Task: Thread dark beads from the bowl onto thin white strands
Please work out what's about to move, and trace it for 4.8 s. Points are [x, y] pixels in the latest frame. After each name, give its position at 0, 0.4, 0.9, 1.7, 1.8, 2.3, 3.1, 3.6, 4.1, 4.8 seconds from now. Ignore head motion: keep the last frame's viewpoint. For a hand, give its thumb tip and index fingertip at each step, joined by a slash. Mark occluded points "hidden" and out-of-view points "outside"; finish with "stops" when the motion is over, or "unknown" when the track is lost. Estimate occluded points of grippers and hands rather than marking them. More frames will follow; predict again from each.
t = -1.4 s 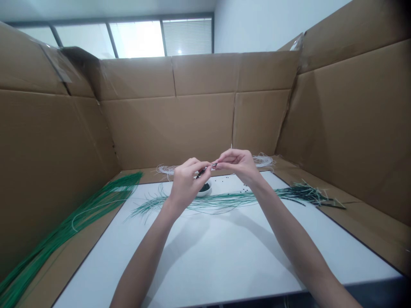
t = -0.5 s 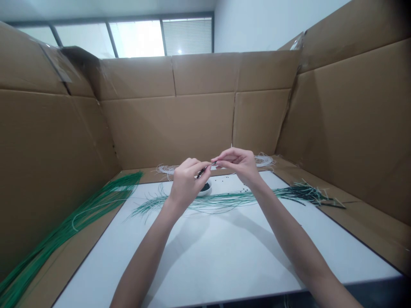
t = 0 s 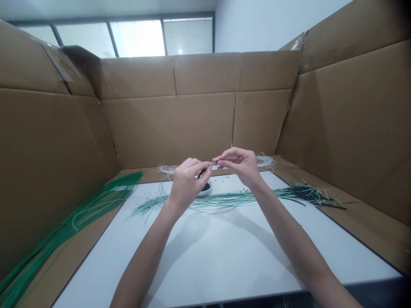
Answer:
green and white strand with dark beads: [203, 172] [203, 172] [203, 172] [204, 167] [204, 167] [205, 169] [208, 164] [208, 164] [209, 164] [219, 170]
left hand: [211, 167]/[214, 166] [210, 167]/[214, 166] [209, 168]/[213, 169] [212, 168]/[213, 163] [211, 167]/[213, 164] [207, 159]/[213, 162] [205, 171]/[212, 172] [206, 170]/[212, 171] [207, 169]/[212, 160] [212, 178]/[221, 169]
right hand: [220, 163]/[220, 159] [219, 163]/[221, 160] [218, 164]/[218, 161] [216, 164]/[211, 166] [215, 165]/[212, 167] [224, 156]/[221, 159] [233, 149]/[230, 152] [233, 150]/[229, 152] [234, 149]/[230, 151] [230, 150]/[226, 152]

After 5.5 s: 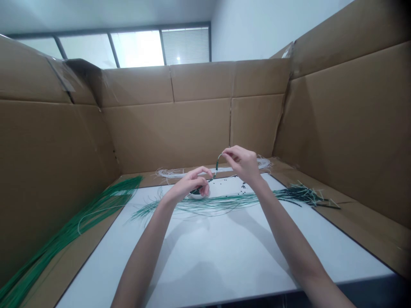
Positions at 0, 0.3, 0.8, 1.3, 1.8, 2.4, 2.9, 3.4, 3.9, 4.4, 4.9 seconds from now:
green and white strand with dark beads: [215, 175] [214, 175] [214, 174] [213, 172] [213, 171] [216, 173] [217, 173] [207, 183] [210, 176] [203, 179] [203, 181]
left hand: [207, 183]/[211, 179] [207, 182]/[211, 177] [207, 182]/[213, 177] [206, 182]/[214, 173] [204, 182]/[214, 167] [206, 184]/[216, 168] [206, 185]/[216, 170] [209, 170]/[211, 175] [214, 178]/[212, 185] [209, 170]/[209, 175] [208, 171]/[209, 176]
right hand: [225, 154]/[221, 156] [225, 154]/[222, 157] [225, 154]/[222, 156] [226, 154]/[223, 156] [227, 154]/[223, 156] [225, 155]/[222, 158] [224, 156]/[221, 158] [213, 166]/[211, 169] [220, 162]/[217, 166] [215, 163]/[212, 158] [207, 167]/[205, 171]

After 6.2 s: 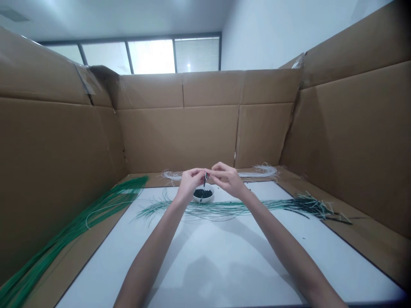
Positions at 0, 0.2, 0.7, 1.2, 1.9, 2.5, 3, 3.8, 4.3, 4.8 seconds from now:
green and white strand with dark beads: [204, 181] [209, 177] [210, 177] [210, 179] [202, 172] [205, 172] [205, 173] [213, 175] [211, 179] [263, 181]
left hand: [208, 171]/[209, 172] [213, 171]/[209, 164] [213, 171]/[211, 171] [202, 179]/[206, 181] [193, 179]/[192, 175] [199, 176]/[194, 184] [199, 177]/[200, 181] [207, 178]/[207, 183] [212, 180]/[210, 185] [187, 192]/[186, 198]
right hand: [212, 176]/[204, 174] [214, 170]/[212, 175] [214, 172]/[212, 171] [219, 166]/[218, 168] [221, 163]/[221, 165] [220, 164]/[220, 166] [216, 170]/[215, 166] [212, 179]/[211, 165] [210, 182]/[207, 180] [277, 183]/[273, 187]

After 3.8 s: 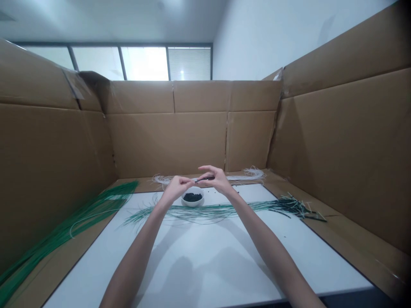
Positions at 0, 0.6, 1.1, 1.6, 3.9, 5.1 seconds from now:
green and white strand with dark beads: [200, 180] [198, 183] [249, 184] [275, 202] hidden hidden
thin white strand: hidden hidden hidden hidden [176, 184] [158, 165]
left hand: [195, 182]/[196, 187] [200, 184]/[198, 189] [177, 197]/[175, 203] [156, 208]/[154, 212] unknown
right hand: [199, 184]/[199, 170] [198, 186]/[195, 184] [262, 186]/[258, 190] [279, 200]/[280, 201] [178, 184]/[177, 186] [189, 174]/[187, 173]

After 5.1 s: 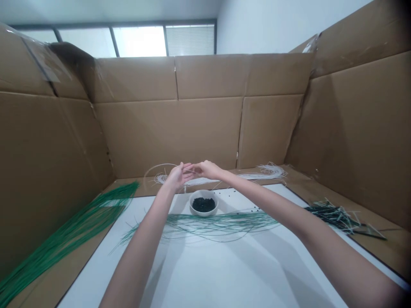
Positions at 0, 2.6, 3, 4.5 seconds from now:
thin white strand: [161, 165] hidden hidden outside
thin green strand: hidden hidden [128, 185] [96, 222]
left hand: [182, 162]/[190, 161] [131, 195]/[133, 197] [122, 185]/[124, 184] [209, 195]/[203, 205]

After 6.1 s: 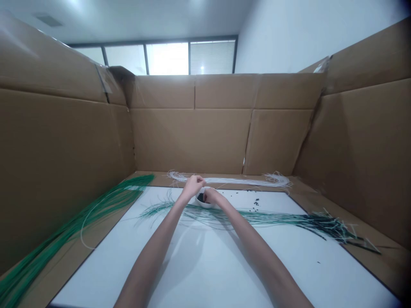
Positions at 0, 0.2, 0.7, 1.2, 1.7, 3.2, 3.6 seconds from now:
small dark bead: hidden hidden [212, 188] [219, 173] [219, 173] [217, 176] [217, 176]
left hand: [203, 183]/[206, 185] [202, 184]/[205, 185] [207, 184]/[208, 186] [211, 174]/[212, 177] [213, 176]/[214, 178] stops
right hand: [207, 203]/[204, 203] [207, 202]/[204, 202] [211, 190]/[210, 191] [221, 176]/[218, 173] [220, 176]/[218, 175] [218, 178]/[215, 178] [218, 178]/[215, 178]

